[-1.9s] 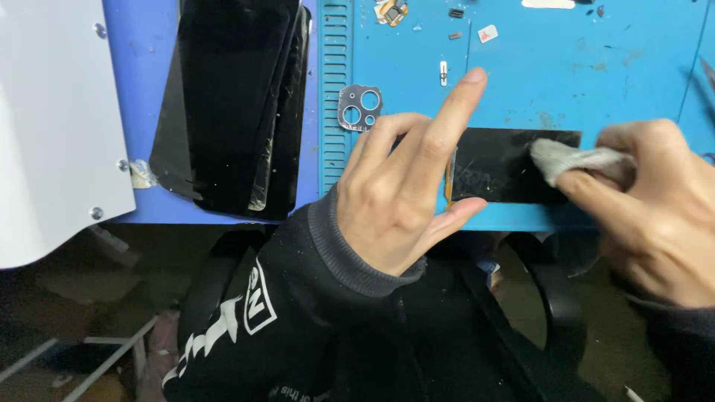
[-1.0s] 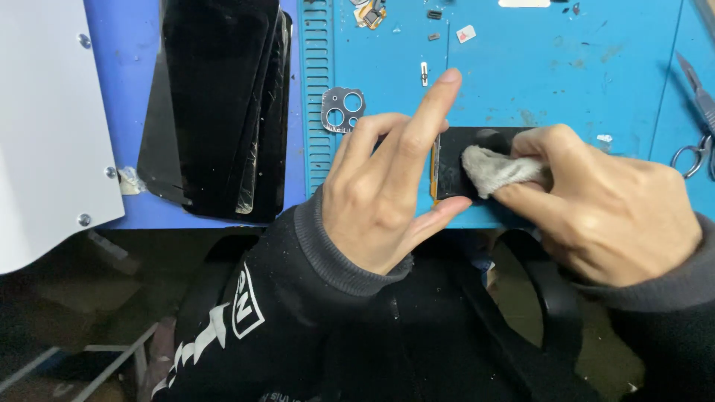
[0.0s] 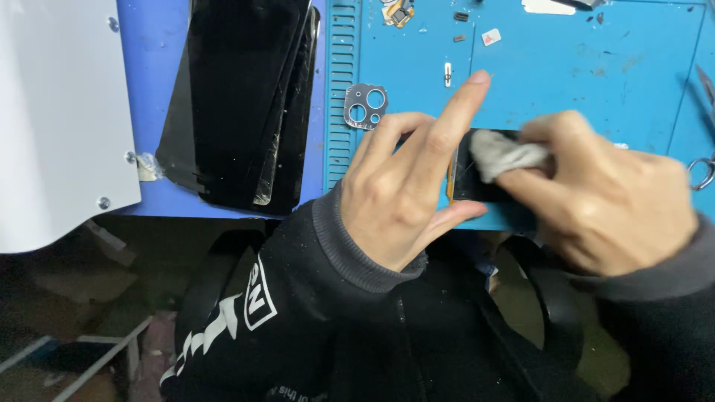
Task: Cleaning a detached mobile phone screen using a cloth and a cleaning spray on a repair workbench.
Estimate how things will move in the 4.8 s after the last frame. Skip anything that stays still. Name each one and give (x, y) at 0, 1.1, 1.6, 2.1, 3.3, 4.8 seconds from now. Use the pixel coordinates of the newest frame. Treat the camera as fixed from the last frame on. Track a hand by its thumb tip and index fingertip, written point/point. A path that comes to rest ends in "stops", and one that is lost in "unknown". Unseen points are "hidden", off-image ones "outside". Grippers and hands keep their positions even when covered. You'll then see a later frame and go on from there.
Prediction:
crumpled grey-white cleaning cloth: (504, 154) (485, 182) (486, 172) (489, 170) (499, 156) (506, 171)
left hand: (473, 222)/(470, 89) (471, 224)/(471, 83) (472, 224)/(470, 82) (472, 226)/(476, 85) (477, 226)/(484, 84) (457, 217)/(469, 86)
right hand: (542, 195)/(505, 169) (544, 218)/(495, 183) (538, 207)/(496, 179) (542, 212)/(498, 182) (545, 195)/(499, 173) (537, 212)/(499, 179)

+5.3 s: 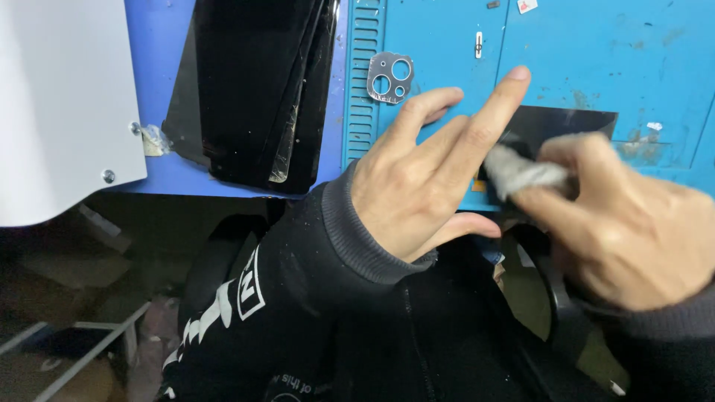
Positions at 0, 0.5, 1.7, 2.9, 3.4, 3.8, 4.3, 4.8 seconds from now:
crumpled grey-white cleaning cloth: (521, 173) (514, 190) (504, 200) (504, 196) (510, 191) (544, 202) (539, 200) (530, 192)
left hand: (482, 242)/(510, 89) (477, 240)/(518, 90) (476, 240)/(519, 90) (482, 236)/(520, 80) (471, 230)/(494, 133) stops
right hand: (551, 217)/(521, 180) (531, 221)/(516, 196) (525, 227)/(506, 203) (533, 231)/(513, 209) (527, 250)/(516, 202) (541, 257)/(535, 206) (540, 251)/(537, 204) (529, 261)/(522, 189)

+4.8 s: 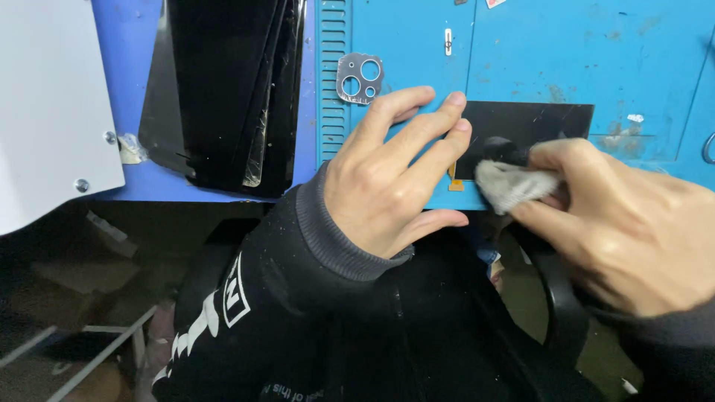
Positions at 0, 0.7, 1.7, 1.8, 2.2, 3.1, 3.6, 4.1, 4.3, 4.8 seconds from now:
crumpled grey-white cleaning cloth: (511, 184) (498, 170) (511, 171) (529, 174) (505, 168) (518, 184) (500, 183) (491, 182) (506, 154) (534, 136)
left hand: (452, 227)/(466, 128) (462, 229)/(464, 130) (459, 232)/(462, 130) (459, 231)/(461, 129) (455, 228)/(457, 131) (460, 227)/(460, 133) (461, 219)/(460, 134) (460, 223)/(461, 138) (460, 224)/(457, 143) (464, 225)/(453, 155)
right hand: (512, 254)/(502, 181) (518, 232)/(506, 178) (542, 222)/(513, 182) (562, 223)/(527, 178) (537, 223)/(514, 182) (545, 218)/(514, 180) (534, 213)/(509, 184) (530, 211)/(499, 187) (536, 202)/(509, 174) (553, 192)/(515, 152)

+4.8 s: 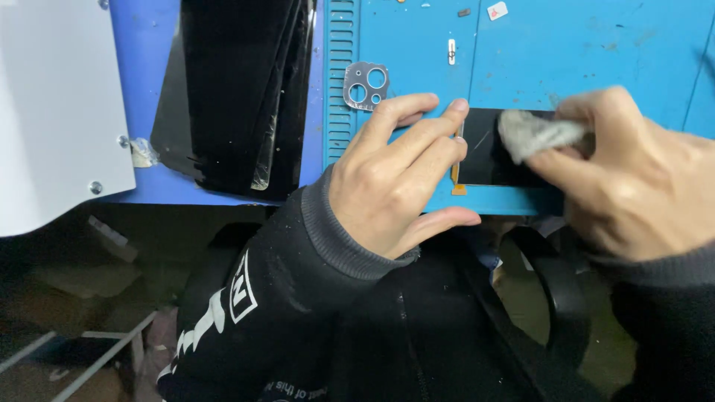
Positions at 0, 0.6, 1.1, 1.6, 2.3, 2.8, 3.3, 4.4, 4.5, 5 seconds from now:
crumpled grey-white cleaning cloth: (534, 135) (519, 126) (537, 158) (530, 174) (545, 184) (544, 179) (546, 180) (498, 189) (521, 195) (509, 195)
right hand: (553, 190)/(516, 150) (548, 176)/(513, 148) (550, 200)/(524, 171) (555, 226)/(527, 185) (562, 231)/(538, 190) (573, 223)/(536, 184) (565, 224)/(536, 186) (534, 244)/(513, 198) (551, 239)/(527, 198) (531, 247)/(515, 198)

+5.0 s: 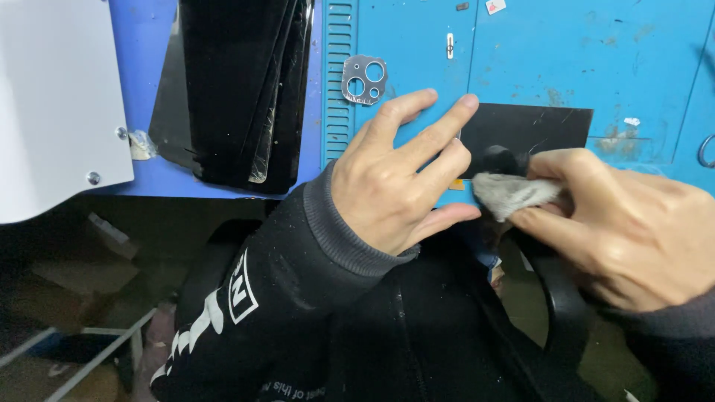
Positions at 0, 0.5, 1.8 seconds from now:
crumpled grey-white cleaning cloth: (508, 193) (513, 196) (530, 198)
right hand: (531, 246)/(515, 196) (532, 246)/(522, 201) (566, 230)/(531, 200)

